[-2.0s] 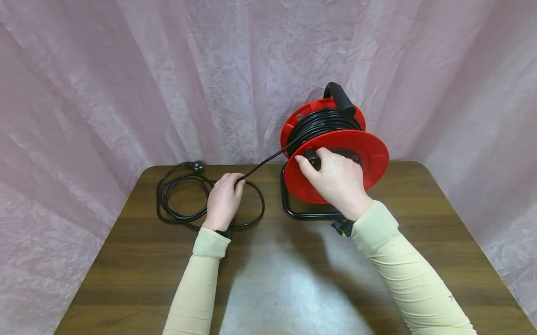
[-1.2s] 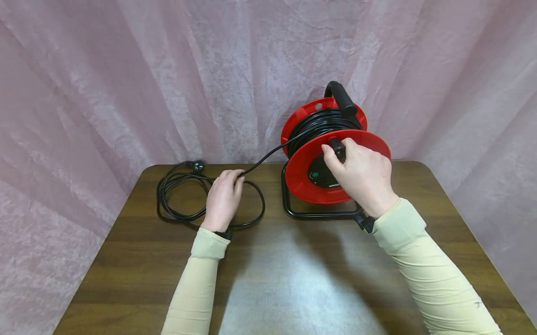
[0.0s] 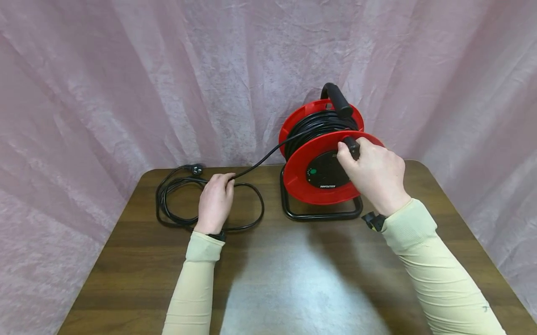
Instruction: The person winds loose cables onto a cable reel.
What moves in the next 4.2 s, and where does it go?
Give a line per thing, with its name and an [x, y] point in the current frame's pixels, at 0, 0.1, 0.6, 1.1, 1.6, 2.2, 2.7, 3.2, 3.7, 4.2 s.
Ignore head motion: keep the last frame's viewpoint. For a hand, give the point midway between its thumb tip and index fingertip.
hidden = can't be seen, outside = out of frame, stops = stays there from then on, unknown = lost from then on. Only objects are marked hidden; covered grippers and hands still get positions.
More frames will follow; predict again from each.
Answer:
left hand: [232, 177] [232, 177] [222, 178] [221, 179] [210, 176] [205, 176] [214, 174] [220, 175] [225, 175] unknown
right hand: [347, 154] [347, 154] [350, 154] [350, 155] [351, 155] [356, 155] [367, 158] [374, 160] [379, 165] unknown

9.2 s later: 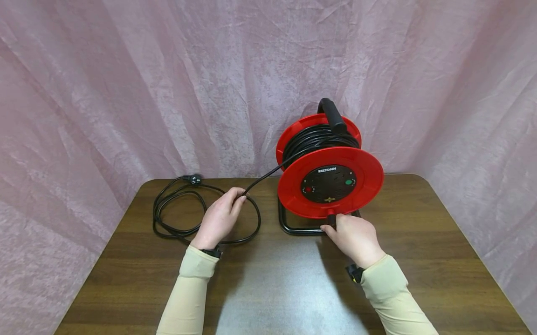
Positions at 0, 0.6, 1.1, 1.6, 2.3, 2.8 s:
right hand: [329, 230] [318, 230] [312, 230] [309, 229] [304, 228] unknown

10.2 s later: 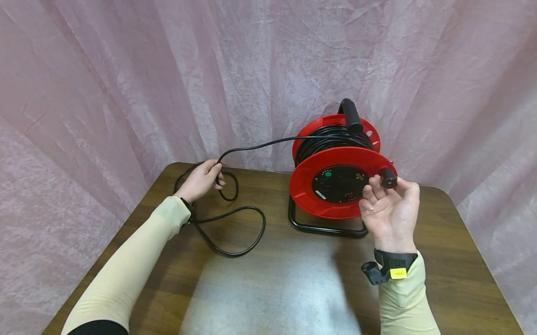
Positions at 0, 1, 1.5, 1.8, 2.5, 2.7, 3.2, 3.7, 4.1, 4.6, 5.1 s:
left hand: [222, 165] [225, 166] [229, 167] [234, 168] [242, 174] [243, 177] [245, 180] [248, 184] [249, 186] stops
right hand: [384, 176] [387, 176] [391, 180] [391, 189] [382, 211] [380, 214] [372, 218] [365, 224] [359, 227] [352, 229] [346, 228]

